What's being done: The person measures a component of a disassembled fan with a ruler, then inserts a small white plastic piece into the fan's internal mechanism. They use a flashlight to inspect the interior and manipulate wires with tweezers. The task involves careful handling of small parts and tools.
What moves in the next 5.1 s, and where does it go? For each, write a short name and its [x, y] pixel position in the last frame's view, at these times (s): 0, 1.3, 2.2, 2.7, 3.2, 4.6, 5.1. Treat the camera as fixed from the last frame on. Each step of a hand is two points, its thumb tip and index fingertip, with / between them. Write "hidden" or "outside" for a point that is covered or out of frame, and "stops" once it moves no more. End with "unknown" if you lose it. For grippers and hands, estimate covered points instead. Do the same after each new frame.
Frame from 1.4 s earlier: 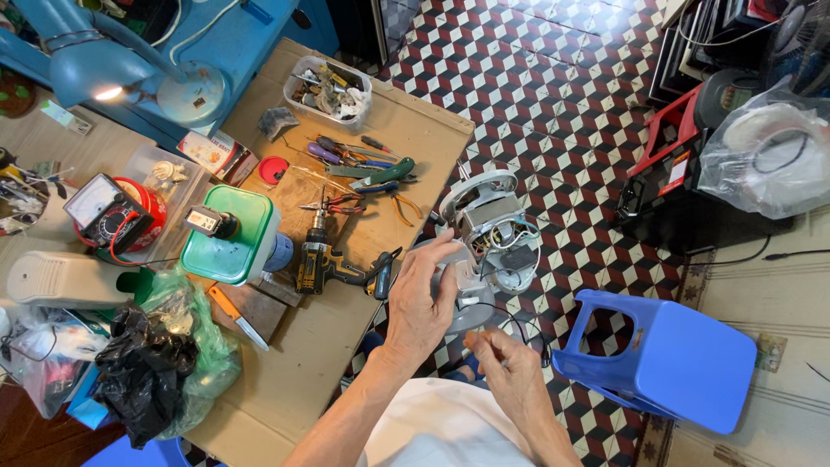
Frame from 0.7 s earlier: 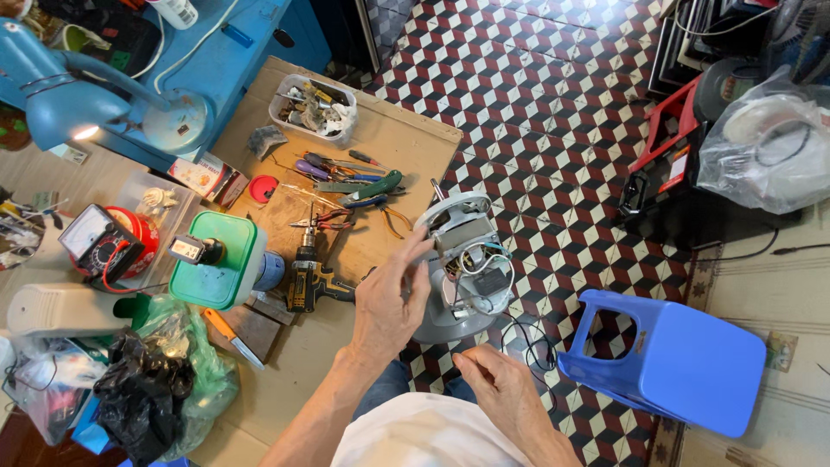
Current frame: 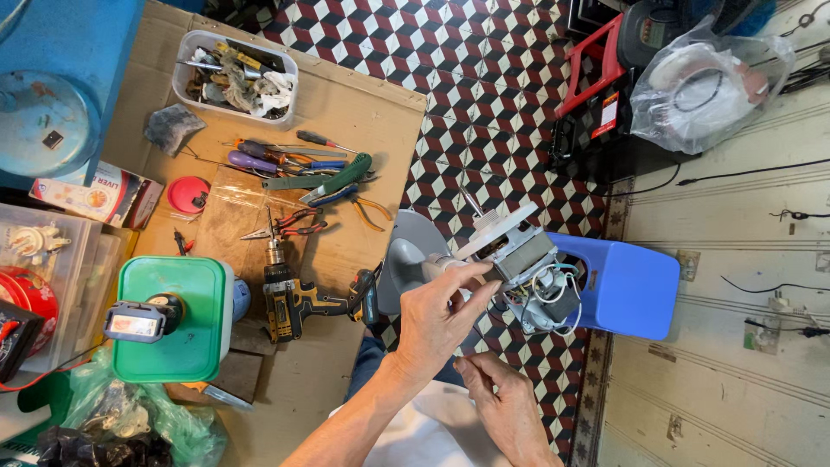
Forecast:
short numbered metal ruler: hidden outside outside outside outside [523, 332] [576, 276]
disassembled grey fan with exposed motor: [516, 263] hidden hidden hidden hidden [522, 276] [529, 276]
left hand: [490, 292]/[483, 273] outside [102, 329]/[88, 326] outside outside [512, 326]/[512, 295] [490, 280]/[495, 248]
right hand: [465, 369]/[467, 365] [210, 344]/[170, 316] [243, 342]/[223, 322] [247, 299]/[235, 284] [241, 297]/[232, 289] [542, 369]/[537, 348] [582, 294]/[593, 268]

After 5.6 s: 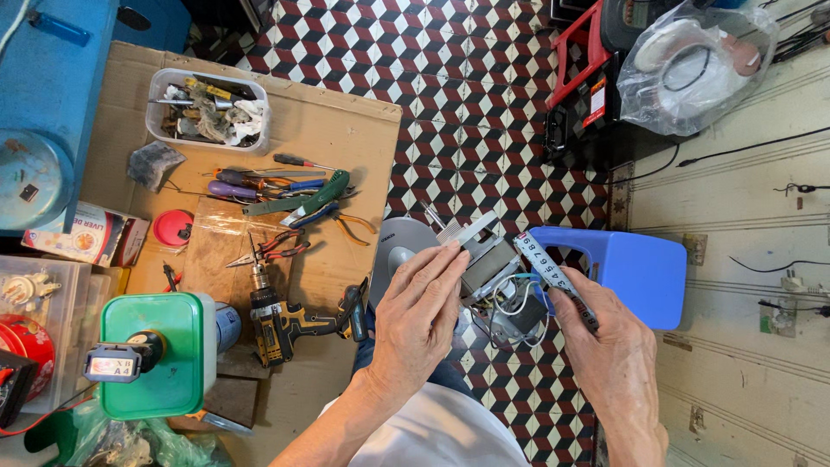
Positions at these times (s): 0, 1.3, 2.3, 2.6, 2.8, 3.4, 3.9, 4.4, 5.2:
short numbered metal ruler: [554, 276] [559, 306] [561, 277] stops
left hand: [455, 285]/[462, 253] [481, 290]/[486, 283] [452, 278]/[452, 244] stops
right hand: [559, 296]/[571, 271] [709, 372]/[725, 348] [580, 301]/[585, 282] stops

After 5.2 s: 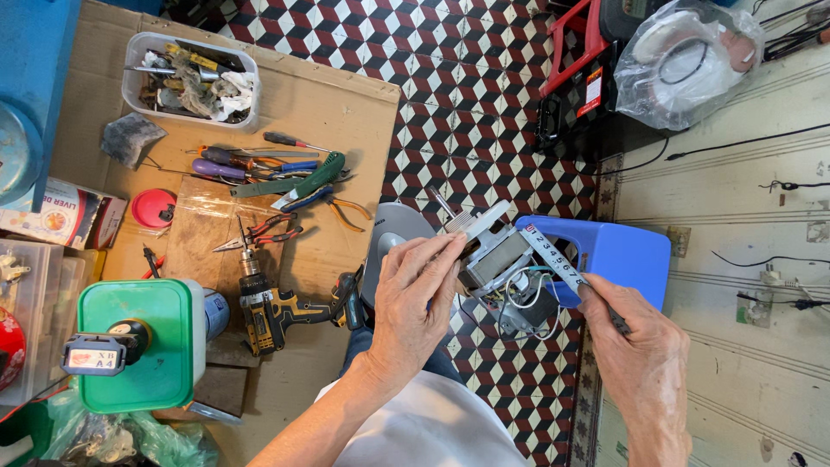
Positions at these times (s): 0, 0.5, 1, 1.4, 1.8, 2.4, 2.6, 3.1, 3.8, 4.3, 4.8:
short numbered metal ruler: [567, 271] [566, 270] [566, 271] [567, 271] [567, 271] [566, 271] [567, 271] [557, 263] stops
right hand: [585, 295]/[588, 273] [585, 292]/[585, 273] [584, 292]/[586, 273] [584, 292]/[586, 272] [583, 293]/[586, 273] [583, 296]/[585, 273] [583, 295]/[585, 274] [575, 287]/[578, 267] [569, 282]/[572, 262] stops

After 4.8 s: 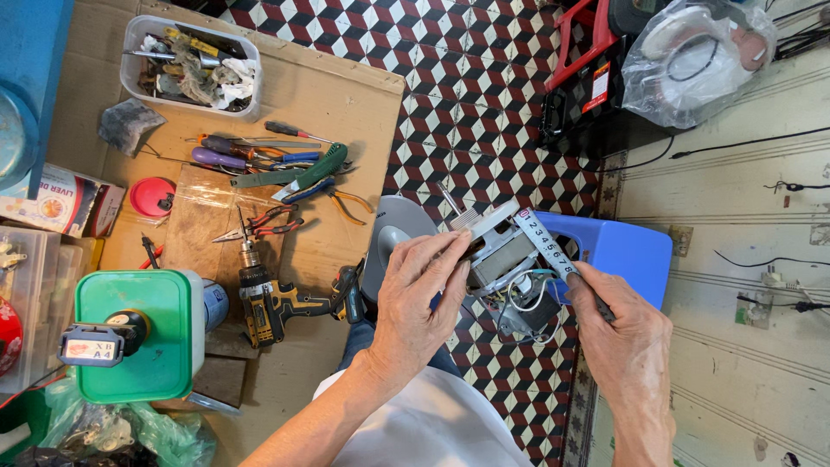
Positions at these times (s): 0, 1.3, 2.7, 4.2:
short numbered metal ruler: [556, 258] [618, 260] outside outside
left hand: [464, 270]/[466, 233] [457, 266]/[460, 234] outside outside
right hand: [573, 283]/[578, 261] [626, 297]/[631, 274] unknown

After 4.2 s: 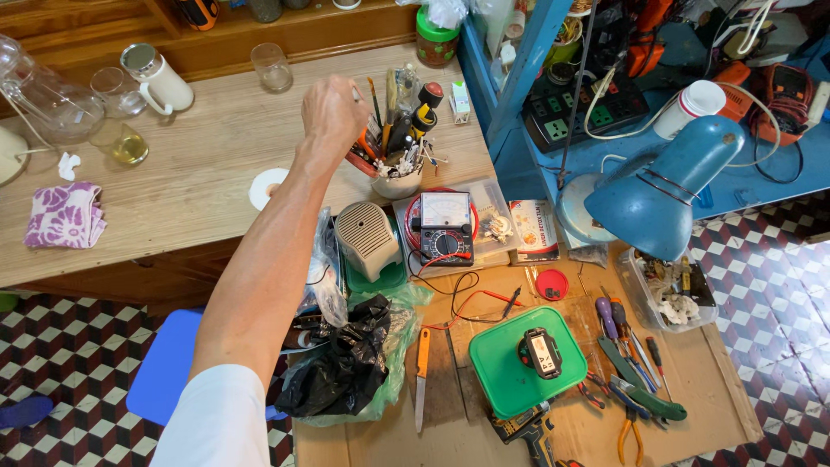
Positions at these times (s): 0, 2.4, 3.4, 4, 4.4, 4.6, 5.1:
left hand: [360, 94]/[363, 91] [486, 315]/[489, 298] outside outside outside outside outside

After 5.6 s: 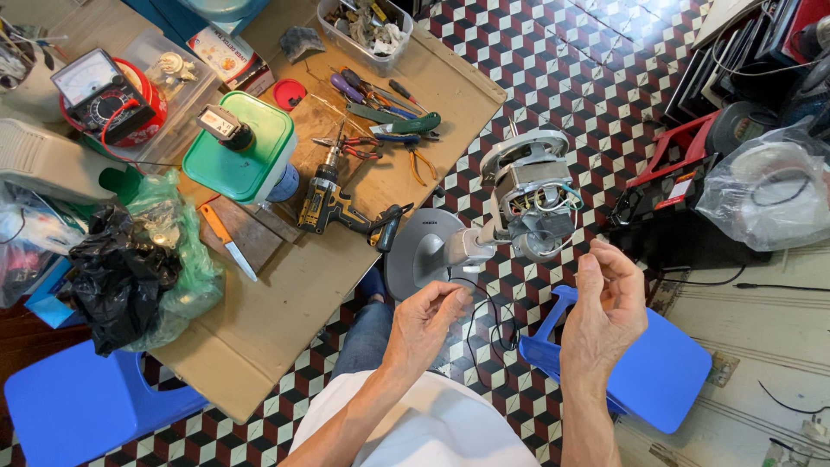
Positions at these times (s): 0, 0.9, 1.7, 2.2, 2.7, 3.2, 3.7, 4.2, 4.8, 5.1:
small white cotton swab: hidden hidden hidden hidden hidden hidden outside outside [304, 191] [405, 268]
left hand: [461, 298]/[466, 295] [423, 241]/[423, 236] [49, 123]/[44, 117] outside outside outside outside outside [270, 191]/[281, 200] [365, 258]/[370, 263]
right hand: [588, 260]/[595, 249] [425, 257]/[452, 233] [240, 226]/[239, 191] [276, 224]/[280, 197] [281, 229]/[285, 202] [293, 237]/[296, 212] [301, 238]/[302, 218] [296, 236]/[296, 214] [311, 197]/[303, 198] [403, 270]/[390, 265]

